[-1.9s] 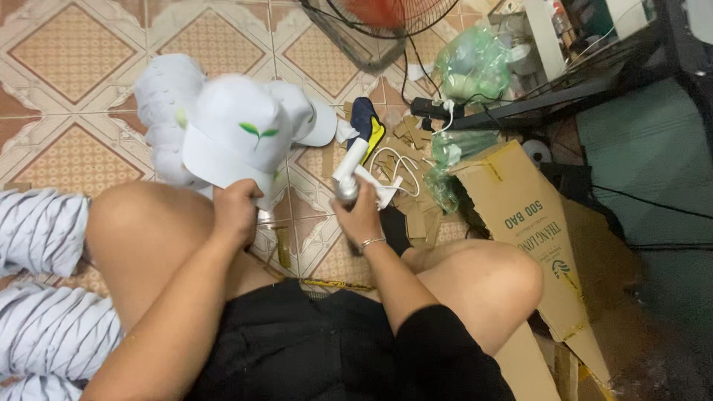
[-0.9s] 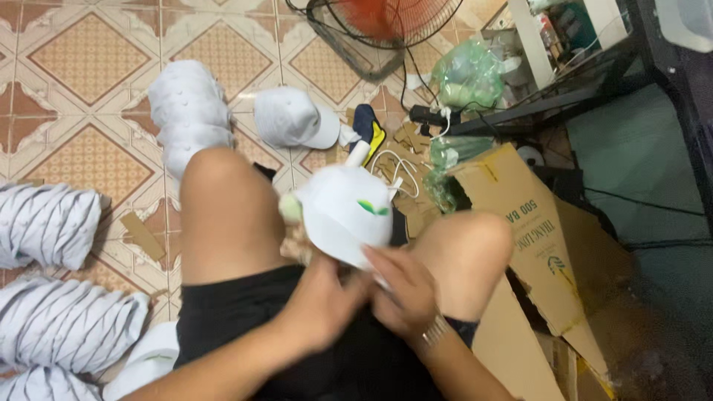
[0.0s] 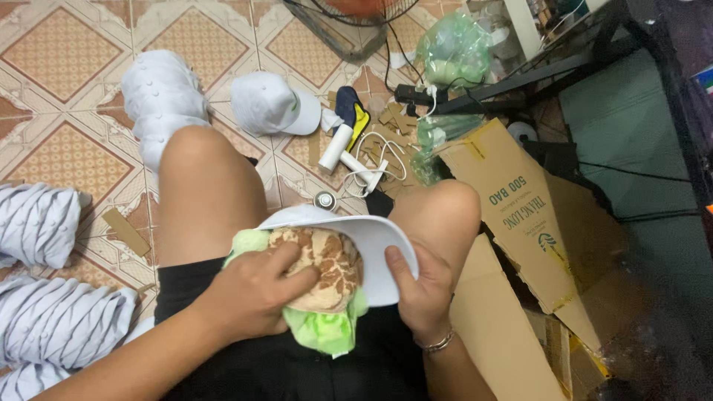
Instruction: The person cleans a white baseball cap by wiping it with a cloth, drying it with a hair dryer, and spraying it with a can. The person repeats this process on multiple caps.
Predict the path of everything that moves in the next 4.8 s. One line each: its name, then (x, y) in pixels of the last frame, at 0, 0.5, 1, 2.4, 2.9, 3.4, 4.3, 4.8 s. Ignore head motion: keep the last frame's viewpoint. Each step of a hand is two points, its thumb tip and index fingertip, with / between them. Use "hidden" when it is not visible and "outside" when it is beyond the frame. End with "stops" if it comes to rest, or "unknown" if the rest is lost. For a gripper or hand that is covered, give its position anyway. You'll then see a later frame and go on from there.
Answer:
white cap with green sprout logo: (354, 245) (404, 124) (246, 70) (331, 108) (333, 209) (341, 205) (334, 193) (340, 199)
brown floral cloth: (317, 265) (238, 167) hidden (227, 173) stops
light green crumpled cloth: (323, 329) (277, 160) hidden hidden hidden hidden hidden hidden
watermelon plush toy: (247, 245) (261, 218) (295, 189) (295, 189) hidden hidden hidden hidden
small brown cardboard strip: hidden hidden hidden (433, 62) (387, 236) (335, 280) (339, 261) (351, 199)
left hand: (300, 303)/(311, 272) (251, 176)/(239, 157) (256, 127)/(255, 126) (304, 151)/(305, 155) (301, 252)/(277, 220) (331, 271)/(340, 232) (338, 306)/(357, 253) (325, 239)/(327, 199)
right hand: (391, 249)/(386, 240) (443, 173)/(445, 160) (300, 175)/(299, 162) (431, 74)/(424, 63) (388, 227)/(379, 210) (339, 259)/(333, 253) (342, 271)/(326, 237) (368, 205)/(359, 199)

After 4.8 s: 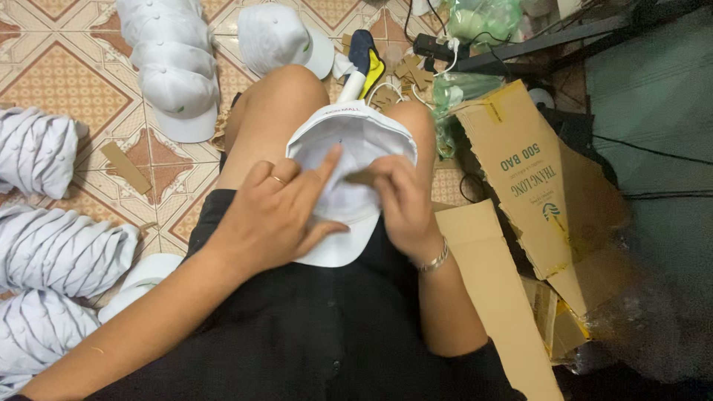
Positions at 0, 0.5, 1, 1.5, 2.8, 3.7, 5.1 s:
white cap with green sprout logo: (348, 178) (337, 190) (340, 194) (343, 175) (343, 180) (354, 188) (243, 294)
small brown cardboard strip: (359, 177) (326, 187) (327, 215) hidden (343, 197) (351, 202) hidden
left hand: (328, 220)/(333, 177) (301, 208)/(302, 192) (307, 210)/(302, 213) (328, 208)/(324, 200) (294, 190)/(324, 166) (345, 216)/(326, 197) (204, 234)/(243, 223)
right hand: (376, 186)/(367, 178) (336, 196)/(336, 184) (331, 229)/(332, 221) (351, 231)/(351, 210) (400, 208)/(377, 188) (390, 210)/(398, 183) (368, 199)/(333, 214)

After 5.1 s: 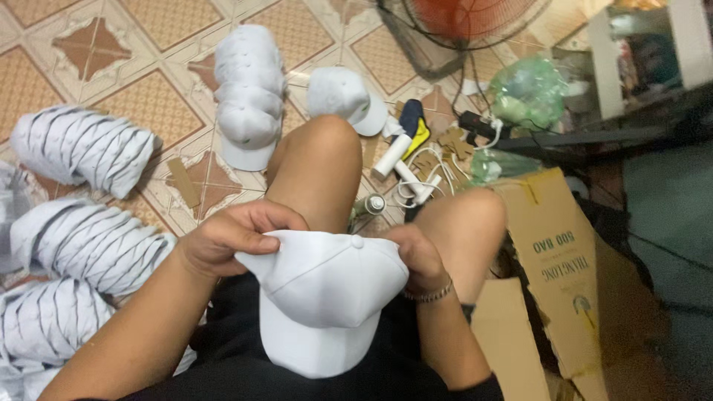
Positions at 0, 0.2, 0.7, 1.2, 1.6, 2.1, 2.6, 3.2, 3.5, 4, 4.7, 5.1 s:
white cap with green sprout logo: (323, 295) (309, 241) (168, 92) (234, 123) (235, 134) stops
watermelon plush toy: hidden hidden hidden (320, 219) (320, 219) (320, 219) (320, 219) (320, 219) (317, 217) (339, 222) (400, 285) (386, 274)
white cap with green sprout logo: (345, 98) (345, 98) (345, 98) (345, 98) (337, 105) (396, 131) (364, 214) (317, 111) (306, 96) (318, 109) (352, 275) (342, 268)
left hand: (273, 244)/(304, 243) (248, 186)/(271, 177) (118, 75)/(121, 80) (203, 122)/(207, 124) (207, 128)/(193, 118) (303, 129)/(281, 74) (354, 213)/(346, 192) (292, 108)/(277, 93) (283, 97)/(262, 78) (294, 107)/(280, 84) (342, 269)/(351, 242) (328, 255)/(335, 231)
right hand: (410, 245)/(373, 253) (395, 200)/(370, 198) (216, 96)/(214, 95) (278, 117)/(281, 117) (348, 105)/(363, 103) (393, 106)/(388, 99) (400, 216)/(405, 198) (359, 169)/(364, 168) (309, 237)/(313, 201) (355, 242)/(345, 193) (406, 307)/(417, 266) (360, 308)/(378, 262)

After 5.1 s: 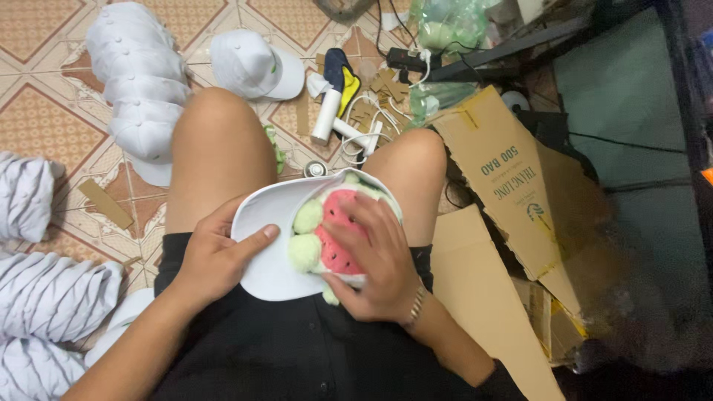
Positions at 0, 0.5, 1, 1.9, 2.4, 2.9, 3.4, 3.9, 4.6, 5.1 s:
brown floral cloth: (223, 136) (223, 136) (223, 136) (223, 136) (254, 174) (354, 95) (395, 249) (361, 221) (388, 194) (377, 210)
watermelon plush toy: (340, 234) (327, 218) (322, 223) (195, 9) outside (226, 3) hidden hidden hidden (354, 273)
white cap with green sprout logo: (301, 239) (284, 232) (275, 235) (163, 36) (159, 15) (195, 37) (305, 276) (305, 254) (333, 220) (321, 229)
left hand: (275, 231)/(277, 203) (254, 227)/(256, 200) (234, 235)/(239, 209) (122, 25)/outside (138, 22)/outside (172, 44)/(136, 4) (306, 265)/(302, 227) (295, 254)/(298, 229) (349, 304)/(343, 229) (333, 296)/(319, 223)
right hand: (322, 277)/(326, 224) (320, 248)/(326, 215) (345, 221)/(367, 204) (285, 138)/(289, 133) (247, 148)/(270, 137) (386, 92)/(372, 81) (350, 282)/(358, 237) (324, 265)/(327, 252) (354, 271)/(351, 247) (341, 274)/(339, 245)

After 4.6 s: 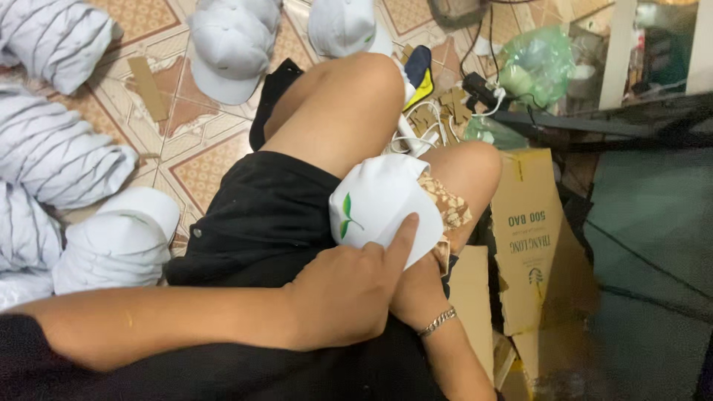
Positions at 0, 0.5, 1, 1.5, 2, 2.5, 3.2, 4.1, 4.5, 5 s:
brown floral cloth: (448, 209) (442, 219) (433, 215) (437, 210) (437, 192) hidden hidden hidden hidden hidden
white cap with green sprout logo: (384, 209) (378, 212) (369, 205) (375, 218) (382, 212) (404, 236) (372, 235) (377, 202) (411, 39) outside
white hair dryer: (408, 131) (408, 131) (408, 131) (408, 131) (408, 131) (408, 131) (408, 131) (408, 131) (397, 129) (387, 126)
left hand: (373, 298)/(401, 222) (367, 283)/(388, 205) (369, 265)/(383, 199) (375, 285)/(392, 208) (372, 308)/(375, 213) (428, 339)/(444, 272) (332, 289)/(323, 283) (317, 275)/(331, 218) (365, 68)/(378, 43) outside
right hand: (371, 267)/(377, 243) (364, 265)/(378, 236) (366, 248)/(367, 229) (369, 263)/(379, 233) (373, 252)/(383, 235) (398, 286)/(395, 259) (365, 257)/(339, 244) (418, 243)/(401, 204) (445, 121)/(418, 127) (385, 140)/(397, 130)

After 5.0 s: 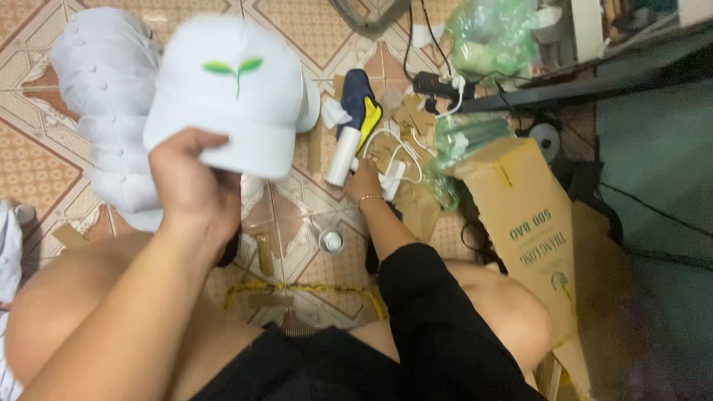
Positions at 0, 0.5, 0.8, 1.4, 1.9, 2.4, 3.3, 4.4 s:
white cap with green sprout logo: (228, 95) (236, 75) (289, 61) (327, 114) (353, 110) (357, 119) (340, 125) (348, 158)
white hair dryer: (344, 156) (360, 142) (489, 100) (593, 193) (533, 193) (528, 189) (511, 188) (451, 200)
left hand: (214, 135)/(210, 105) (220, 137)/(218, 108) (225, 150)/(241, 81) (211, 165)/(263, 85) (243, 132)/(296, 78) (254, 136)/(307, 81) (279, 145)/(308, 130) (337, 178)/(338, 162)
right hand: (346, 176)/(356, 159) (358, 164)/(371, 141) (441, 140)/(459, 112) (542, 226)/(550, 198) (504, 236)/(499, 223) (508, 224)/(510, 207) (494, 224)/(497, 202) (452, 235)/(461, 203)

